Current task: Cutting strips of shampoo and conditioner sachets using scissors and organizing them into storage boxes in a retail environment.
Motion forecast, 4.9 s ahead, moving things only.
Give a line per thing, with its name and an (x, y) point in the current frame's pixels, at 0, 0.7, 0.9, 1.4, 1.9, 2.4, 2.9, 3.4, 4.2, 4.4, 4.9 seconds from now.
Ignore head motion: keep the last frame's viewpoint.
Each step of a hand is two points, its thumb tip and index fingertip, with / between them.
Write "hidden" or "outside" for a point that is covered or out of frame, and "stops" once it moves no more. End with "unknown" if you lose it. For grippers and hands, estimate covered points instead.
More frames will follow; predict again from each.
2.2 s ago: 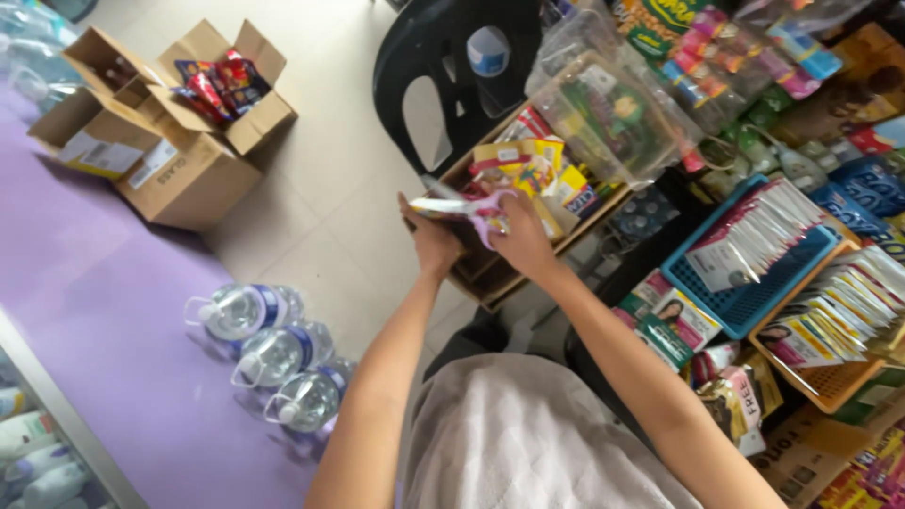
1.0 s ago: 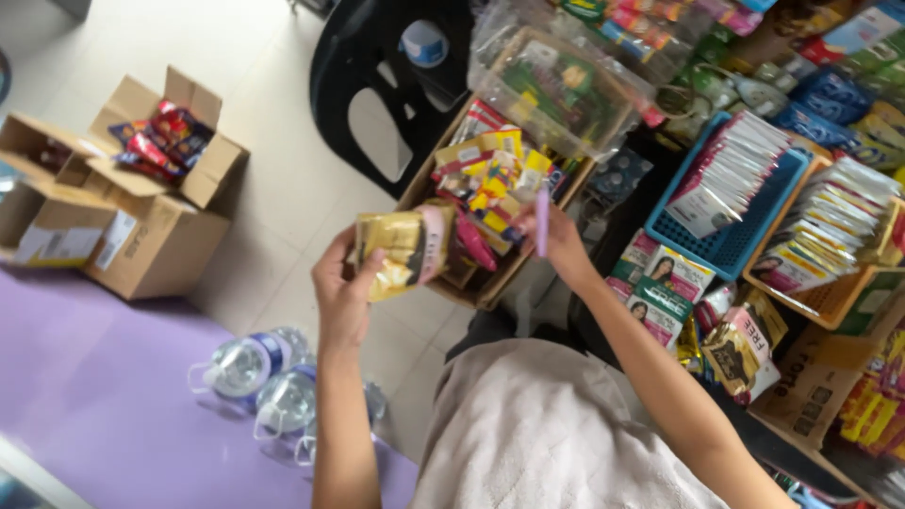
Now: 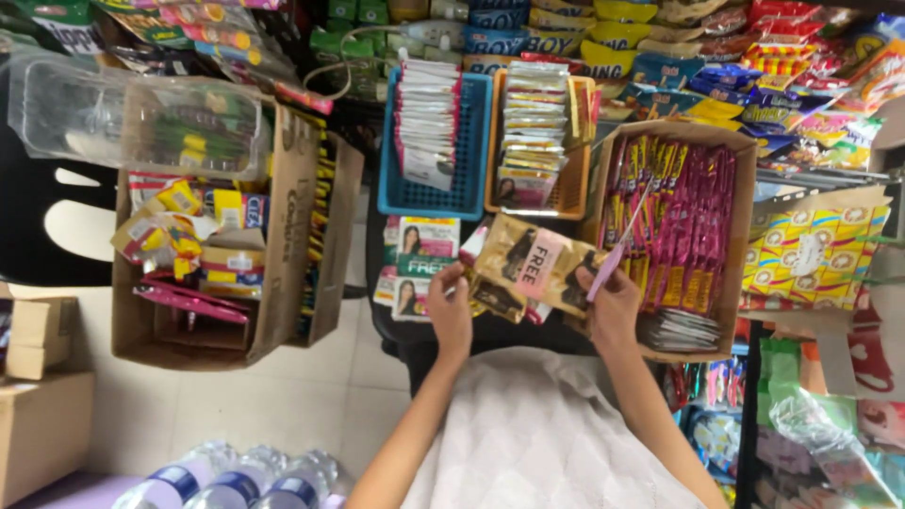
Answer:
lilac-handled scissors: (618, 252) (586, 290) (592, 281) (563, 260) (524, 254) (592, 241) (652, 249) (645, 241) (663, 230) (629, 294) (614, 350)
white and pink Cream Silk sachet strip: (424, 267) (424, 267) (424, 267) (433, 265) (444, 264) (541, 267) (593, 275) (583, 270) (518, 242) (485, 232) (490, 233)
Cream Silk sachet bundle with green band: (387, 263) (387, 263) (387, 263) (387, 263) (387, 263) (387, 263) (410, 249) (449, 254) (457, 326) stops
left hand: (465, 277)/(458, 265) (539, 280)/(531, 254) (548, 291)/(545, 274) (439, 273)/(401, 256) (457, 281)/(431, 273) (532, 279)/(515, 252) (431, 279)/(376, 253) (470, 277)/(430, 250) (509, 235)/(507, 218) (460, 234)/(457, 196) (464, 242)/(482, 187)
right hand: (580, 272)/(585, 263) (567, 313)/(560, 316) (579, 306)/(564, 313) (550, 290)/(542, 290) (504, 280)/(499, 276) (537, 282)/(540, 246) (602, 276)/(608, 264) (594, 269)/(599, 254) (608, 273)/(595, 246) (665, 357)/(605, 325) (685, 418)/(618, 414)

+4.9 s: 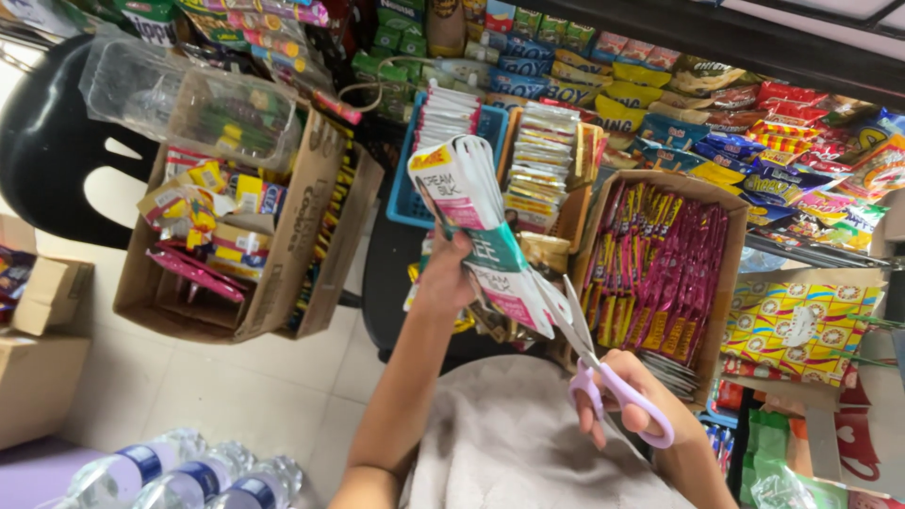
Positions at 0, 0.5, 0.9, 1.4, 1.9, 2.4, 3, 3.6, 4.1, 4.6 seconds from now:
lilac-handled scissors: (590, 359) (591, 326) (598, 324) (700, 304) (669, 291) (659, 275) (566, 351) (573, 348) (577, 334) (575, 333)
white and pink Cream Silk sachet strip: (488, 240) (523, 246) (529, 248) (513, 244) (544, 265) (520, 253) (484, 241) (487, 243) (516, 258) (523, 264)
left hand: (460, 239)/(484, 197) (516, 251)/(509, 186) (529, 255)/(523, 188) (503, 242)/(493, 198) (509, 221)/(552, 205) (472, 217)/(547, 214) (466, 203)/(442, 166) (471, 207)/(442, 168) (506, 232)/(454, 191) (518, 239)/(469, 185)
right hand: (647, 424)/(589, 425) (625, 387)/(580, 378) (611, 377)/(592, 373) (654, 361)/(629, 337) (580, 302)/(612, 290) (605, 305)/(609, 282) (592, 410)/(571, 403) (590, 406)/(578, 405) (581, 394)/(573, 379) (566, 378)/(580, 382)

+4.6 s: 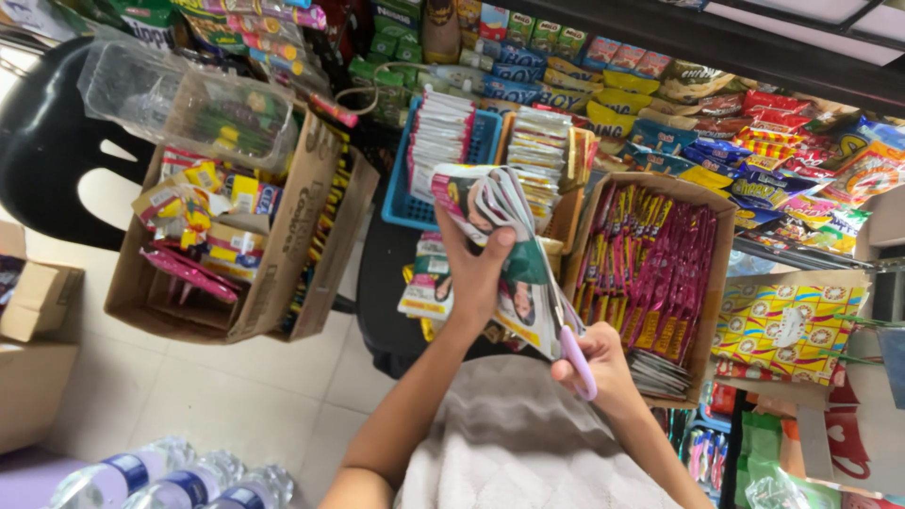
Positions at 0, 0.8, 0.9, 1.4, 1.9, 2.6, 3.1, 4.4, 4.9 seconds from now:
lilac-handled scissors: (564, 328) (606, 289) (595, 285) (734, 250) (807, 331) (623, 267) (649, 243) (598, 244) (641, 275)
white and pink Cream Silk sachet strip: (512, 257) (509, 264) (505, 268) (559, 277) (591, 320) (535, 269) (545, 278) (527, 258) (529, 243)
left hand: (507, 231)/(459, 180) (490, 227)/(507, 230) (482, 229)/(509, 232) (469, 282)/(517, 251) (481, 250)/(471, 224) (481, 213)/(461, 155) (525, 223)/(510, 167) (521, 209)/(484, 155) (532, 219)/(508, 133)
right hand: (556, 373)/(570, 377) (543, 328)/(556, 303) (544, 322)/(558, 307) (652, 292)/(672, 277) (686, 354)/(715, 335) (598, 307)/(606, 295) (606, 271)/(610, 269) (584, 279)/(588, 276) (653, 316)/(642, 305)

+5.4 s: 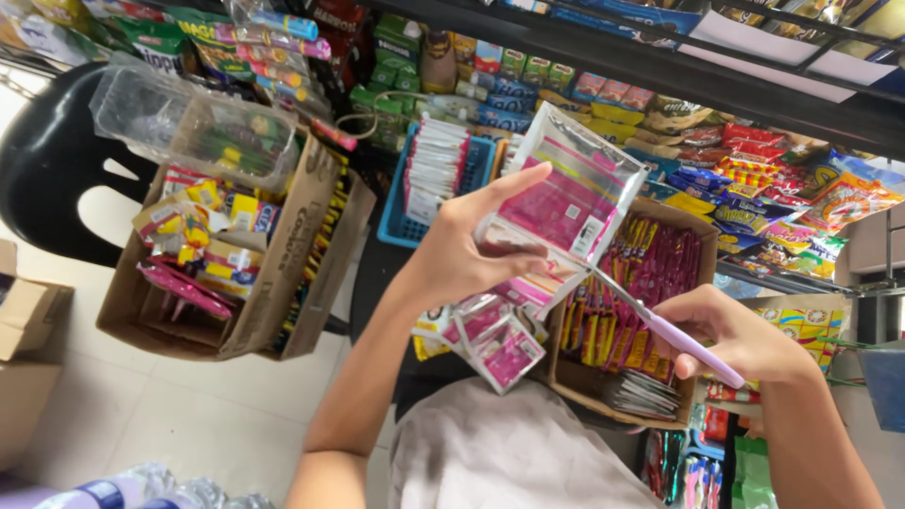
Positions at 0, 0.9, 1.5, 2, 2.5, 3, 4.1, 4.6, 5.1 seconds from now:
lilac-handled scissors: (643, 312) (634, 308) (628, 310) (615, 318) (613, 322) (612, 328) (614, 327) (609, 327) (714, 237)
white and pink Cream Silk sachet strip: (537, 269) (547, 277) (546, 283) (549, 291) (549, 299) (551, 311) (563, 320) (567, 321) (516, 331)
left hand: (540, 261)/(545, 167) (551, 276)/(572, 174) (554, 288)/(569, 176) (559, 308)/(583, 198) (561, 316)/(589, 205) (569, 326)/(597, 222) (592, 336)/(612, 245) (594, 344)/(622, 257) (551, 308)/(570, 268)
right hand: (678, 377)/(675, 359) (660, 372)/(666, 355) (652, 364)/(666, 359) (643, 371)/(661, 361) (640, 375)/(657, 362) (632, 380)/(646, 365) (639, 378)/(632, 354) (627, 370)/(606, 343) (643, 292)/(642, 265)

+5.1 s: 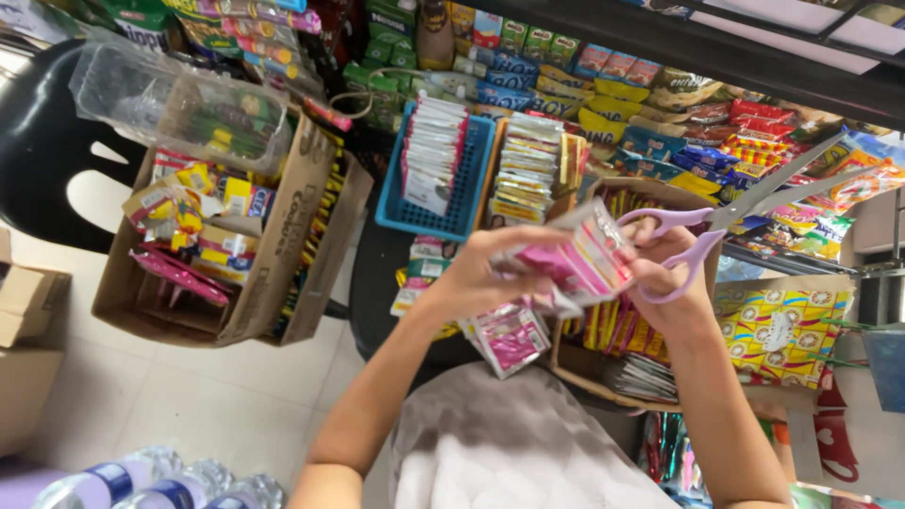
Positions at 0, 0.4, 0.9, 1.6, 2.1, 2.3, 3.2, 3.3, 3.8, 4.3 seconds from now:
lilac-handled scissors: (721, 219) (589, 209) (535, 183) (514, 182) (487, 219) (504, 188) (556, 266) (561, 267) (582, 276) (579, 286)
white and pink Cream Silk sachet strip: (516, 318) (504, 323) (497, 312) (497, 317) (497, 315) (492, 314) (509, 315) (511, 317) (522, 312) (520, 307)
single Cream Silk sachet: (587, 254) (522, 234) (548, 197) (514, 211) (504, 222) hidden hidden hidden hidden (542, 120)
left hand: (552, 294)/(571, 253) (501, 255)/(518, 243) (478, 267)/(472, 240) (483, 305)/(475, 264) (483, 305)/(475, 265) (489, 267)/(482, 251) (490, 218)/(491, 204) (491, 208)/(493, 191) (506, 217)/(516, 192) (521, 137)/(530, 124)
right hand: (647, 276)/(645, 249) (553, 232)/(570, 211) (554, 190)/(562, 184) (533, 191)/(535, 180) (515, 217)/(509, 203) (516, 203)/(523, 193) (550, 285)/(556, 285) (562, 289)/(565, 287) (576, 285)/(583, 284) (575, 288)/(584, 288)

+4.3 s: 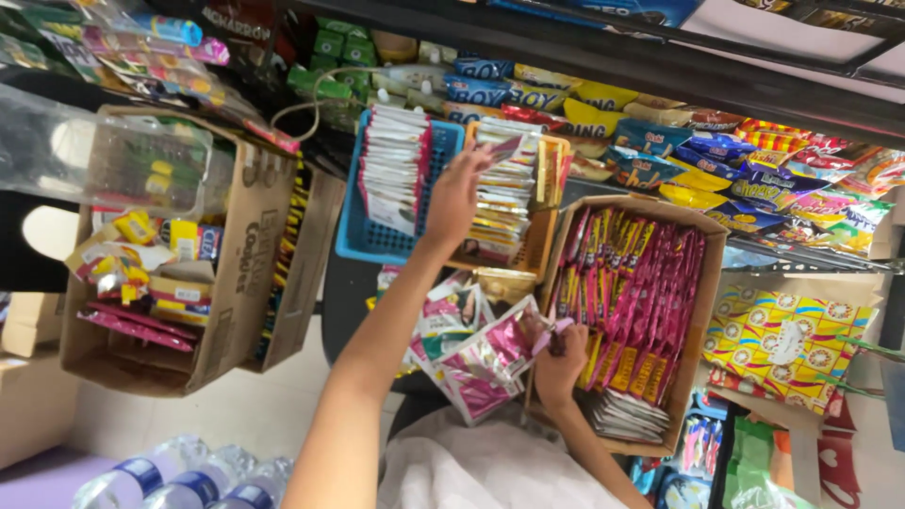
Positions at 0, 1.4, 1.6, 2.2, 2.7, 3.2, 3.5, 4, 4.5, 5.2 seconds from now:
single Cream Silk sachet: (499, 150) (503, 213) (493, 235) (473, 239) (466, 241) (464, 229) (467, 254) (468, 233) (490, 253) hidden
left hand: (476, 171)/(485, 157) (504, 180)/(501, 183) (493, 208)/(488, 210) (481, 203)/(479, 210) (473, 202)/(474, 211) (464, 194)/(485, 192) (475, 212)/(479, 219) (465, 200)/(462, 217) (475, 249)/(477, 251) (525, 244)/(522, 250)

